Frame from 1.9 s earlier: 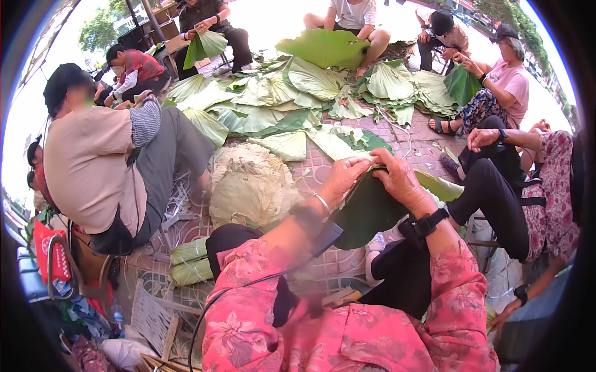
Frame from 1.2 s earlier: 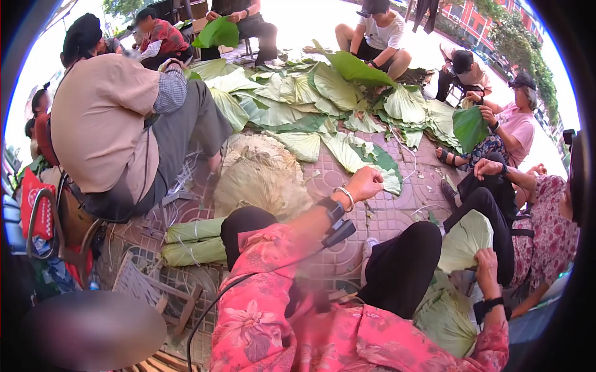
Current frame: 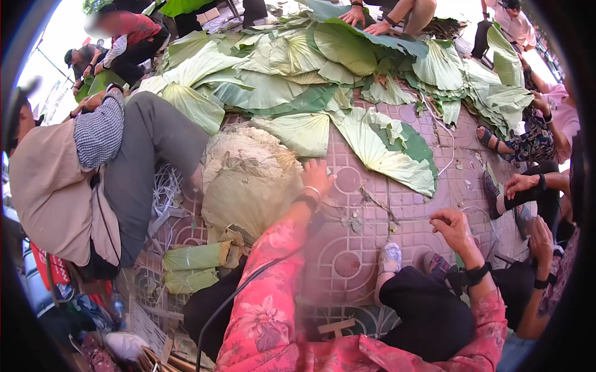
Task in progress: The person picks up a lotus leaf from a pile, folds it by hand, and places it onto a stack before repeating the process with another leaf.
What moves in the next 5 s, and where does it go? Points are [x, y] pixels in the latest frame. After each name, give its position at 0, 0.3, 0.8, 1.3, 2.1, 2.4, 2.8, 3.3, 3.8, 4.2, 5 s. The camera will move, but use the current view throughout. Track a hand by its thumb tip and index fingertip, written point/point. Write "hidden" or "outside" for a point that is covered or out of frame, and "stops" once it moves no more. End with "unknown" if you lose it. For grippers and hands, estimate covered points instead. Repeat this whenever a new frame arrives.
folded pale lotus leaf: [296, 132] [296, 132] [319, 129] [349, 134] [385, 148] stops
bunch of pale ragged lotus leaves: [287, 54] [287, 54] [287, 54] [287, 54] [287, 54] [287, 54] [293, 54] [340, 75] [393, 153] stops
pale lotus leaf with dark green edge: [303, 100] [303, 100] [303, 100] [303, 100] [303, 100] [303, 100] [303, 100] [303, 100] [303, 100] [303, 100] [321, 65]
large fan-shaped lotus leaf: [261, 91] [261, 91] [261, 91] [261, 91] [261, 91] [261, 91] [261, 91] [261, 91] [261, 91] [261, 91] [283, 56]
left hand: [334, 178]/[323, 165] [335, 154]/[323, 140] [317, 130]/[318, 120] [335, 149]/[339, 144] [307, 99]/[303, 104] [288, 72]/[287, 87] [292, 55]/[298, 64] [355, 85]/[357, 81] [315, 122]/[313, 122] [283, 96]/[291, 103] [293, 69]/[292, 70]
right hand: [435, 221]/[432, 219] [413, 231]/[410, 229] [418, 233]/[417, 232] [424, 207]/[423, 198] [429, 207]/[432, 193] [426, 206]/[429, 195] [427, 210]/[430, 201] [428, 216]/[428, 207] [426, 218]/[427, 210] [423, 214]/[423, 206] [422, 219]/[421, 210]

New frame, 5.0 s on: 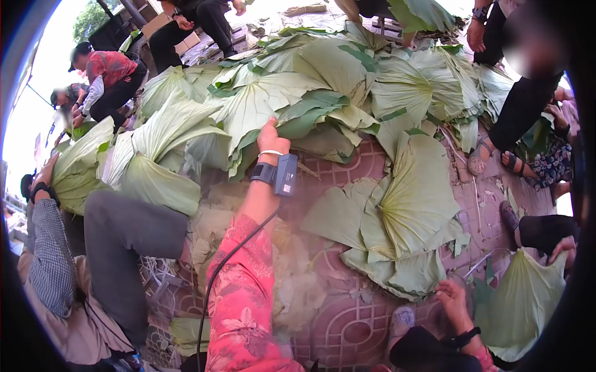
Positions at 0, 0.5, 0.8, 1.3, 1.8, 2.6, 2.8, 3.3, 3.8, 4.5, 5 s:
pale lotus leaf with dark green edge: [312, 112] [352, 176] [368, 226] [362, 195] [425, 288] [411, 349] stops
large fan-shaped lotus leaf: [261, 104] [278, 168] [296, 183] [302, 165] [336, 261] [355, 259] [355, 257] [361, 327] outside outside outside
left hand: [276, 121]/[276, 121] [294, 159]/[308, 157] [340, 225]/[329, 204] [302, 196]/[308, 189] [370, 298]/[373, 292] [295, 251]/[278, 234] [292, 250]/[280, 237] [326, 299]/[323, 299] outside outside/[350, 371] outside
right hand: [439, 295]/[439, 284] [434, 314]/[434, 304] [436, 315]/[436, 307] [438, 316]/[437, 310] [466, 312]/[466, 303] outside outside outside outside unknown

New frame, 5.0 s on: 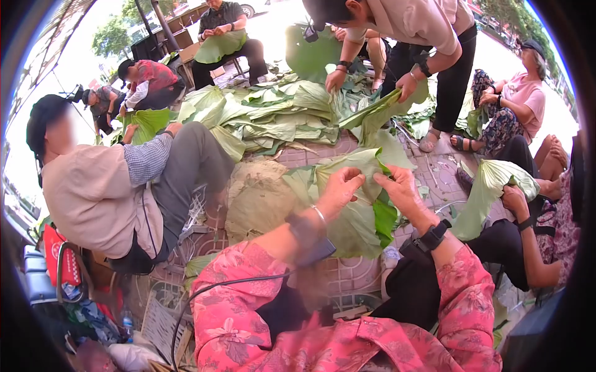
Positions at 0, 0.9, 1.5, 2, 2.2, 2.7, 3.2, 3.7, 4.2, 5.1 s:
large fan-shaped lotus leaf: [354, 209] [354, 210] [355, 211] [345, 213] [344, 214] [339, 220] [342, 225] [343, 225] stops
left hand: [363, 175]/[361, 174] [349, 172]/[356, 169] [341, 178]/[348, 172] [351, 170]/[350, 164] [350, 169]/[350, 164] [349, 175]/[350, 173] [352, 179]/[351, 178] [350, 181]/[350, 180] [353, 182]/[352, 183] [344, 188]/[341, 189]
right hand: [376, 175]/[372, 173] [374, 168]/[366, 175] [374, 175]/[368, 165] [365, 168]/[364, 163] [360, 171]/[361, 166] [353, 185]/[353, 172] [358, 181]/[355, 175] [360, 183]/[359, 182] [358, 187]/[354, 180] [362, 188]/[356, 185]

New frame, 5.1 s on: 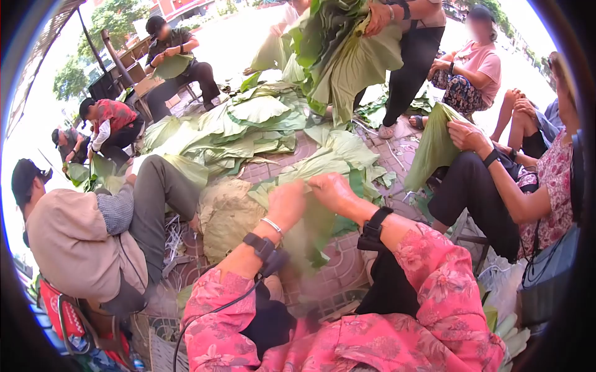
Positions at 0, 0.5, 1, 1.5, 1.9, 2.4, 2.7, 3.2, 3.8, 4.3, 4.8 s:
right hand: [318, 188]/[312, 186] [311, 187]/[308, 186] [313, 190]/[308, 185] [315, 184]/[312, 180] [309, 189]/[305, 185] [309, 191]/[306, 187] [309, 189]/[306, 187] [306, 187]/[305, 187] [305, 187]/[307, 188] [307, 203]/[305, 193] [315, 196]/[313, 194]

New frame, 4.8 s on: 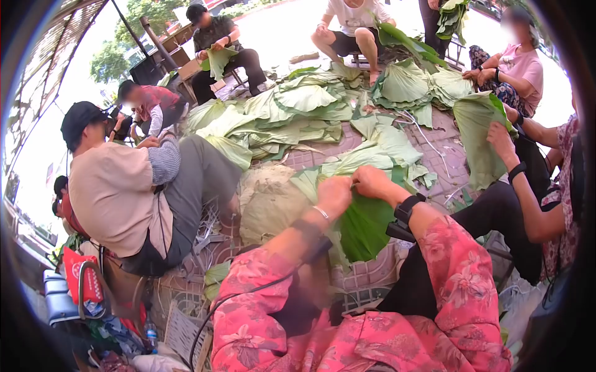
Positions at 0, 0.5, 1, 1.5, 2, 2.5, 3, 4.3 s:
large fan-shaped lotus leaf: [357, 223] [358, 232] [352, 226] [350, 225] [348, 226] [347, 228] [349, 234] [350, 233]
left hand: [348, 188]/[346, 189] [346, 203]/[345, 204] [352, 196]/[346, 202] [353, 210]/[339, 190] [340, 205]/[339, 205] [336, 204]/[337, 204] [342, 214]/[341, 216] [342, 216]/[341, 218]
right hand: [357, 188]/[355, 186] [345, 197]/[346, 196] [352, 190]/[354, 193] [348, 199]/[347, 198] [346, 200]/[346, 201] [342, 202]/[343, 200] [347, 209]/[348, 211] [347, 209]/[342, 206]

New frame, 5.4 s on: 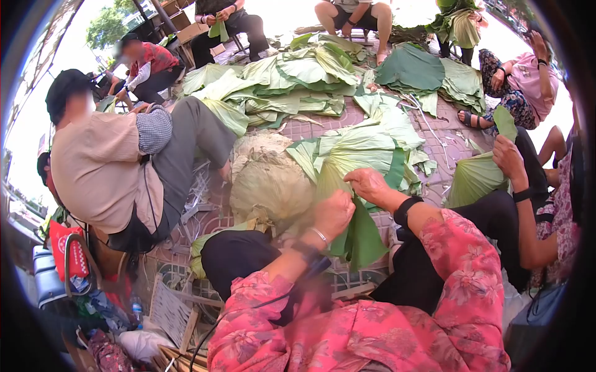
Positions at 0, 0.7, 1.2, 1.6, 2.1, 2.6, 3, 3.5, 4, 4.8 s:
large fan-shaped lotus leaf: [349, 216] [352, 221] [350, 221] [355, 224] [353, 225] [352, 225] [350, 226] [351, 228] [356, 231] [360, 233]
left hand: [350, 202]/[347, 202] [352, 207]/[349, 207] [354, 210]/[351, 210] [356, 216]/[355, 214] [354, 216]/[349, 216] [349, 214]/[344, 216] [349, 218]/[347, 218] [353, 224]/[350, 222] [355, 229]/[351, 228] [360, 237]/[357, 235]
right hand: [354, 182]/[346, 179] [353, 189]/[347, 185] [353, 192]/[348, 188] [354, 190]/[348, 185] [355, 200]/[344, 191] [349, 192]/[341, 189] [349, 192]/[342, 191] [348, 193]/[341, 190] [347, 201]/[339, 197] [344, 204]/[335, 198]

